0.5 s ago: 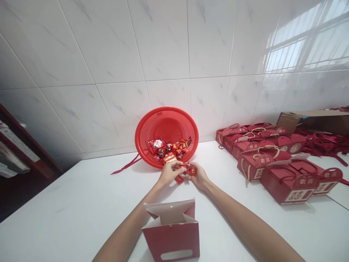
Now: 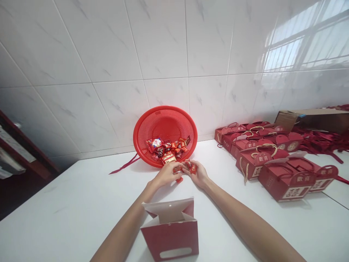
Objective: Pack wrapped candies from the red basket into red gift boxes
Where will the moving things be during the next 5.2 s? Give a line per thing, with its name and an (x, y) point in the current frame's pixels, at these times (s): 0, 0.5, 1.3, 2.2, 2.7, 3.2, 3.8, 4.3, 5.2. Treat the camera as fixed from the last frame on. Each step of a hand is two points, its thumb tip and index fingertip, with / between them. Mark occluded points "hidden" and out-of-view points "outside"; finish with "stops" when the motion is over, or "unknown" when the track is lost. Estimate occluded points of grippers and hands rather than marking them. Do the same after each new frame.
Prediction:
gold and red snack packet: (169, 157) (169, 157) (169, 157) (169, 157) (171, 159) (172, 161) (170, 167) (168, 173) (168, 173)
dark red and silver candy: (160, 152) (160, 152) (160, 152) (168, 153) hidden hidden (188, 164) stops
left hand: (181, 175)/(185, 170) (180, 184)/(183, 180) (158, 156)/(158, 153) (167, 156)/(164, 149) (175, 165)/(179, 160) (168, 164)/(173, 160) (177, 148)/(181, 147) (189, 149)/(192, 148) (180, 140)/(185, 137)

